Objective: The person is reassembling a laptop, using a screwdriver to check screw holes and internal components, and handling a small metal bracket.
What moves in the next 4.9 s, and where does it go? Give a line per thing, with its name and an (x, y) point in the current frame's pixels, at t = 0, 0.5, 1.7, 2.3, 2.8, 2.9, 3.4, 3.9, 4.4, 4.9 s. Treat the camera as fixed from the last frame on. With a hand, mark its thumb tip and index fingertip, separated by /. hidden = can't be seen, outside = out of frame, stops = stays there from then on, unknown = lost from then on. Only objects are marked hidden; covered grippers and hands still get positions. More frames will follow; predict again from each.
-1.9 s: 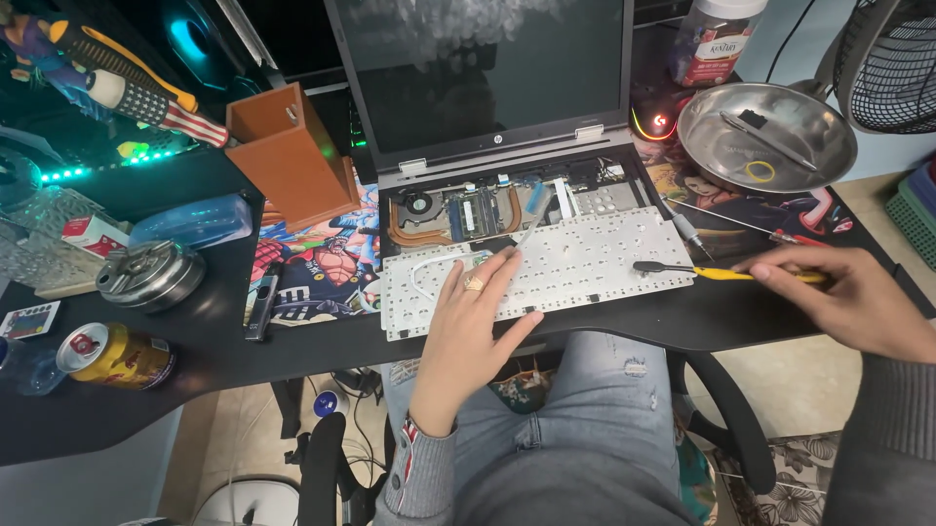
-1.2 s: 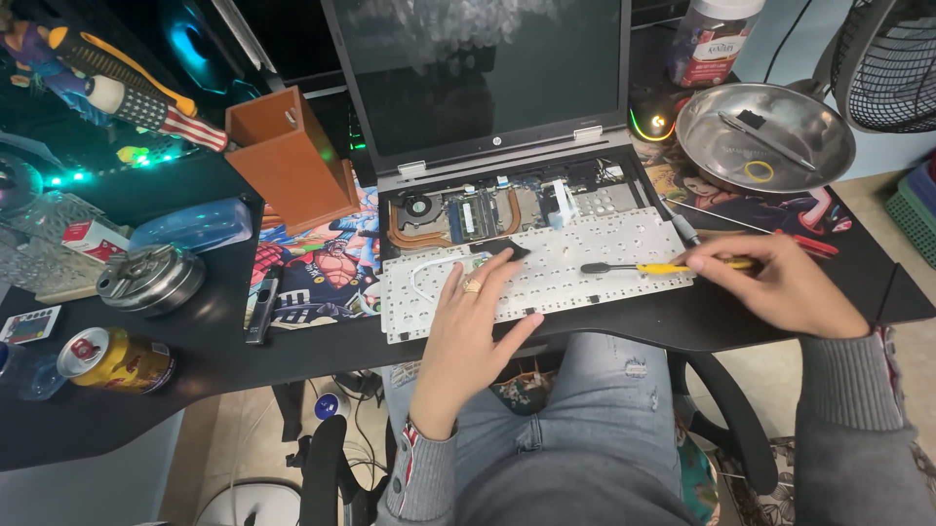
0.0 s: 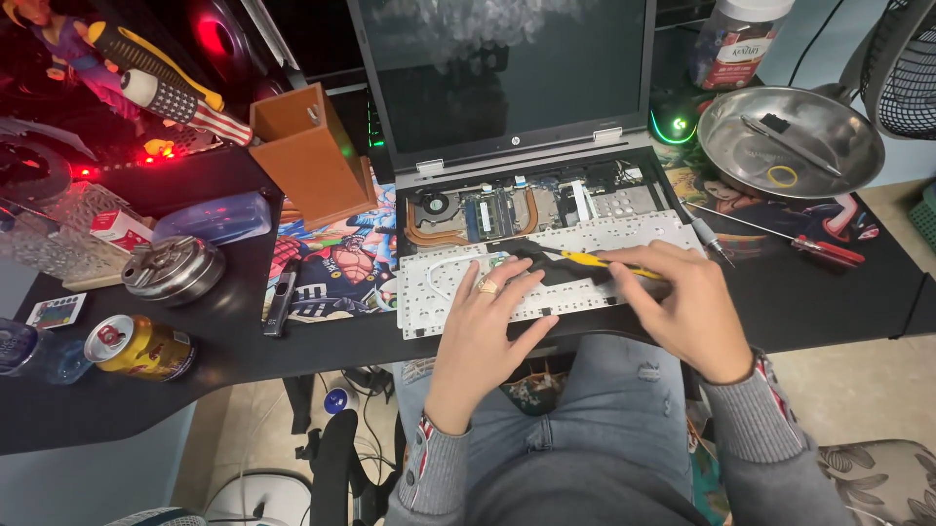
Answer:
yellow toothbrush with black bristles: (592, 260) (628, 282) (682, 297) (723, 245) (704, 230) (643, 232) (580, 227) (581, 218) (583, 217) (599, 202)
wide black ribbon cable: (557, 269) (560, 269) (562, 270) (563, 267) (533, 194) (515, 185) (513, 193) (524, 191) (530, 198) (528, 188)
left hand: (555, 319)/(542, 274) (555, 314)/(529, 283) (553, 313)/(546, 282) (544, 285)/(541, 257) (512, 204)/(511, 221) (499, 193)/(504, 204) (494, 192)/(506, 199) (508, 190)/(521, 195) (513, 193)/(518, 189) (509, 198)/(517, 194)
right hand: (612, 272)/(591, 266) (645, 293)/(632, 284) (707, 305)/(694, 296) (753, 259)/(745, 253) (712, 243)/(703, 225) (671, 250)/(655, 229) (594, 227)/(576, 219) (593, 219)/(571, 211) (600, 221)/(583, 210) (613, 218)/(591, 204)

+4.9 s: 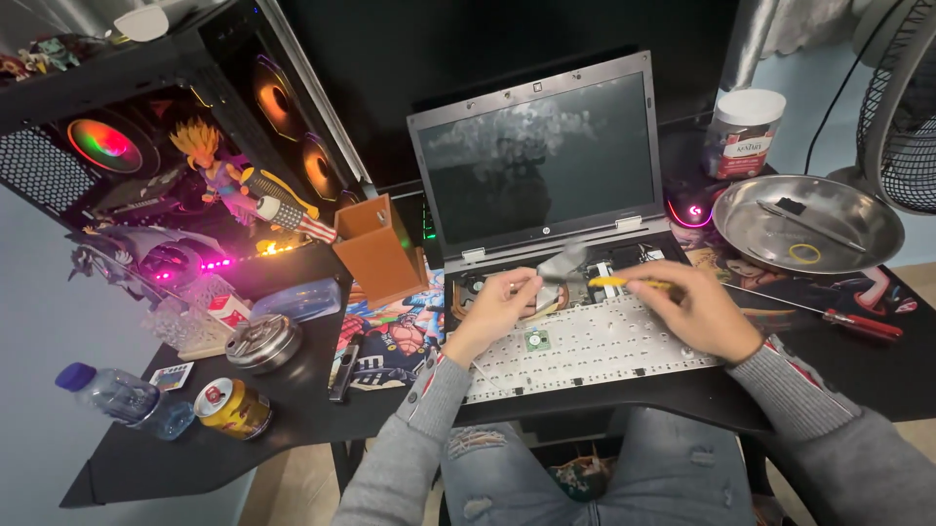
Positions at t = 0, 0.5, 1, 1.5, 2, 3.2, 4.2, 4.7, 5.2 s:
yellow toothbrush with black bristles: (617, 281) (615, 277) (611, 278) (608, 282) (609, 283) (613, 273) (613, 281) (661, 286) (677, 375)
wide black ribbon cable: (557, 270) (564, 264) (561, 265) (562, 273) (552, 267) (552, 270) (554, 270) (581, 325) (585, 342)
left hand: (540, 279)/(548, 276) (548, 294)/(553, 272) (547, 300)/(550, 267) (548, 301)/(559, 261) (546, 289)/(551, 274) (548, 291)/(549, 259) (551, 294)/(550, 253) (585, 351)/(590, 321) (585, 372)/(584, 348)
right hand: (631, 294)/(610, 282) (632, 291)/(608, 278) (630, 293)/(604, 283) (628, 290)/(606, 275) (631, 287)/(606, 272) (636, 281)/(614, 267) (635, 287)/(611, 273) (678, 301)/(660, 286) (697, 388)/(682, 371)

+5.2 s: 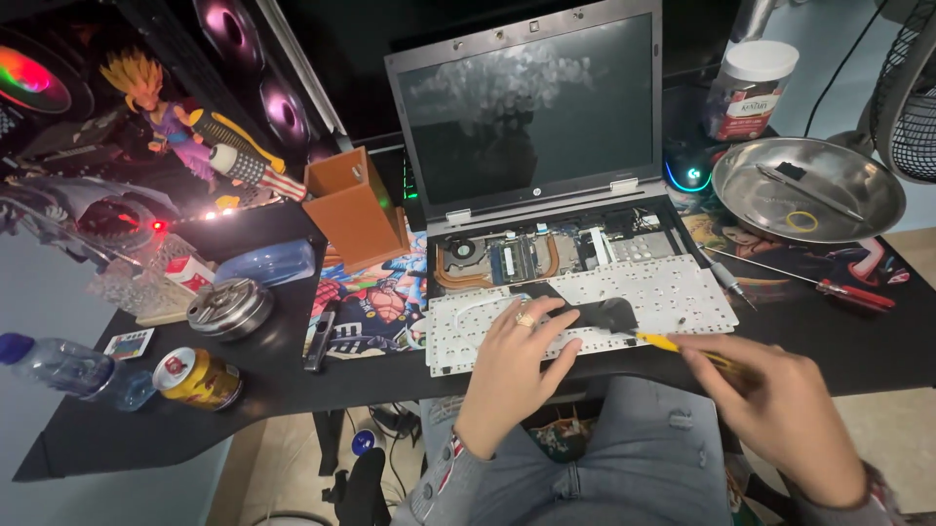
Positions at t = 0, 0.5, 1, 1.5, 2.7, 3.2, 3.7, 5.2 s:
yellow toothbrush with black bristles: (673, 345) (704, 334) (635, 322) (578, 303) (600, 342) (583, 345) (541, 315) (550, 328)
wide black ribbon cable: (588, 314) (587, 316) (555, 239) (527, 242) (546, 260) (547, 303) stops
thin white ribbon cable: hidden hidden hidden (453, 318) (453, 318) (453, 318) (457, 290) (446, 296)
left hand: (578, 342)/(577, 316) (576, 337)/(576, 308) (531, 269)/(532, 273) (521, 264)/(526, 256) (538, 288)/(542, 277) (471, 323)/(467, 288) (448, 305)/(451, 291) (437, 300)/(454, 294)
right hand: (692, 358)/(678, 340) (726, 351)/(711, 340) (653, 344)/(639, 324) (595, 318)/(575, 308) (623, 350)/(605, 338) (605, 358)/(588, 345) (561, 325)/(540, 319) (576, 342)/(556, 338)

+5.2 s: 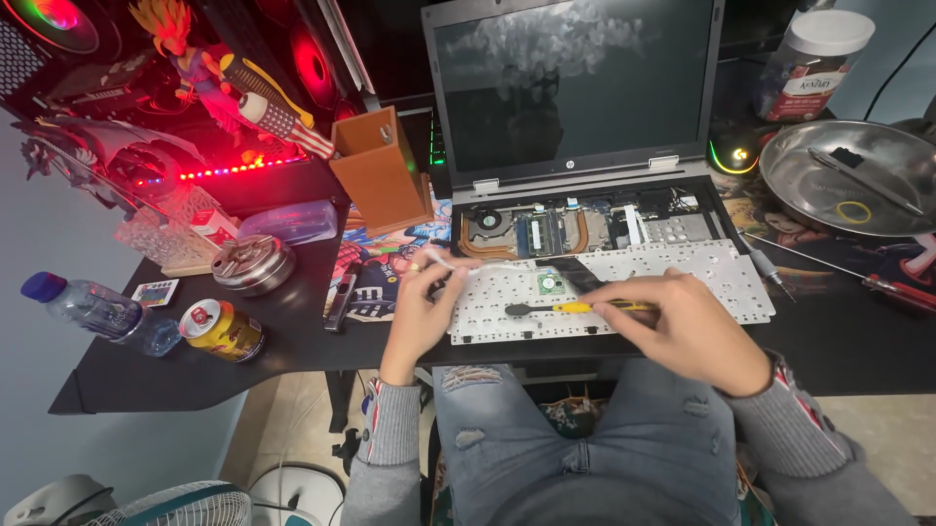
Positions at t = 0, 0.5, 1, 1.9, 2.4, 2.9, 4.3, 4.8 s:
yellow toothbrush with black bristles: (579, 307) (557, 286) (556, 310) (553, 283) (539, 272) (511, 274) (530, 300) (535, 278)
thin white ribbon cable: (490, 264) (498, 253) (497, 251) (482, 256) (473, 257) (462, 271) (483, 266) (489, 262)
left hand: (463, 271)/(481, 266) (466, 273)/(482, 259) (461, 270)/(482, 254) (456, 268)/(475, 248) stops
right hand: (605, 322)/(584, 317) (578, 288)/(559, 282) (584, 314)/(559, 309) (574, 279)/(554, 274) (558, 278)/(540, 275) (527, 276)/(511, 273) (552, 310)/(533, 309) (555, 279)/(535, 274)

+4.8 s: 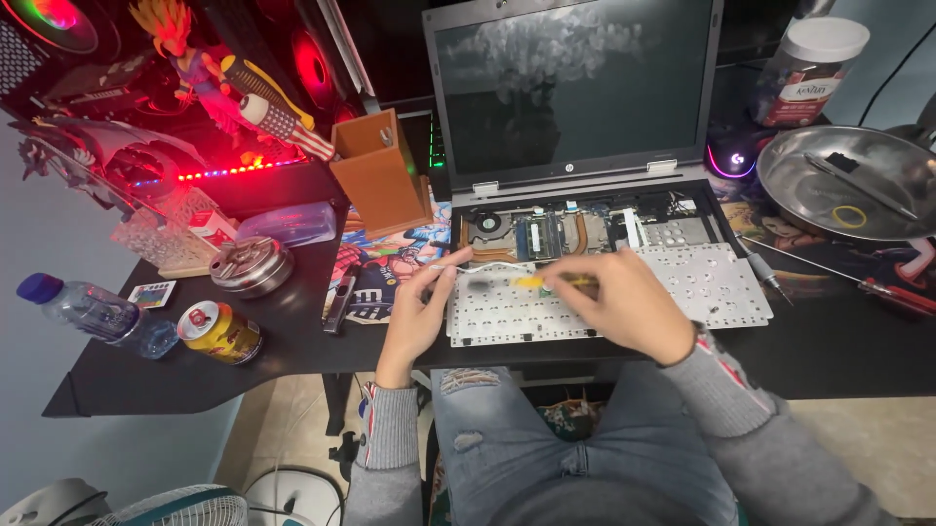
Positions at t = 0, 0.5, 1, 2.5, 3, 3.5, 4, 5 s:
yellow toothbrush with black bristles: (535, 281) (534, 303) (551, 301) (576, 283) (574, 277) (579, 290) (577, 318) (592, 274)
right hand: (555, 281)/(535, 276) (560, 296)/(544, 294) (576, 300)/(556, 299) (596, 296)/(573, 297) (596, 277)/(575, 272) (603, 285)/(583, 282) (599, 316)/(576, 316) (612, 283)/(594, 281)

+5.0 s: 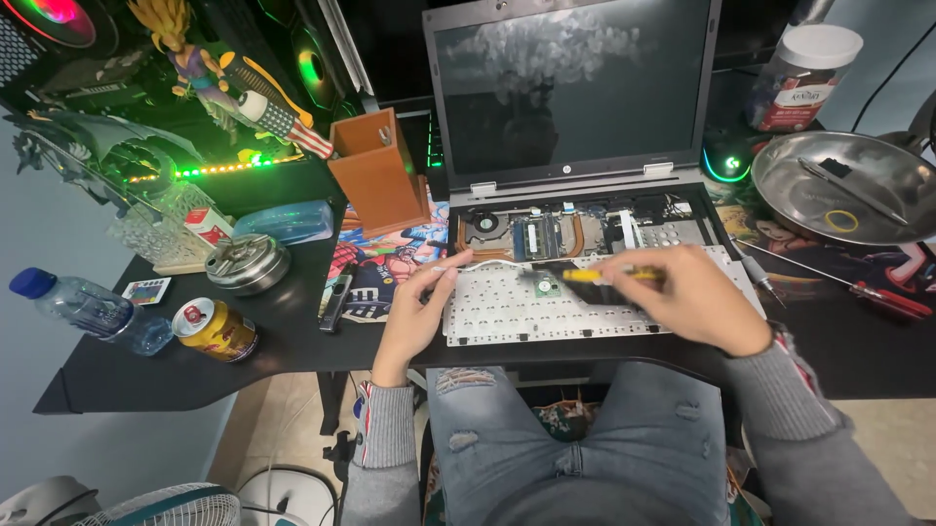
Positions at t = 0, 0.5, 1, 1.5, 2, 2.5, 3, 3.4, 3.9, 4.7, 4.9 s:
yellow toothbrush with black bristles: (589, 275) (582, 289) (604, 307) (595, 305) (578, 291) (579, 284) (601, 307) (577, 315) (559, 330) (532, 344) (587, 304)
thin white ribbon cable: (488, 263) (489, 264) (488, 264) (489, 263) (490, 273) (491, 276) (495, 278) (497, 301) (498, 307) (493, 308) (490, 311)
left hand: (455, 270)/(473, 254) (454, 269)/(475, 254) (454, 269)/(472, 254) (460, 277)/(474, 255) (461, 282)/(479, 266) (473, 299)/(483, 275) (467, 295)/(475, 285) (467, 318)/(472, 316) (453, 351)/(458, 345) (445, 352)/(446, 342) (444, 351)/(446, 342)
right hand: (609, 283)/(591, 281) (602, 287)/(581, 285) (628, 308)/(603, 298) (616, 305)/(595, 300) (595, 294)/(575, 289) (598, 298)/(579, 288) (624, 320)/(607, 309) (595, 334)/(581, 315) (574, 345)/(564, 328) (549, 361)/(536, 345) (599, 322)/(590, 310)

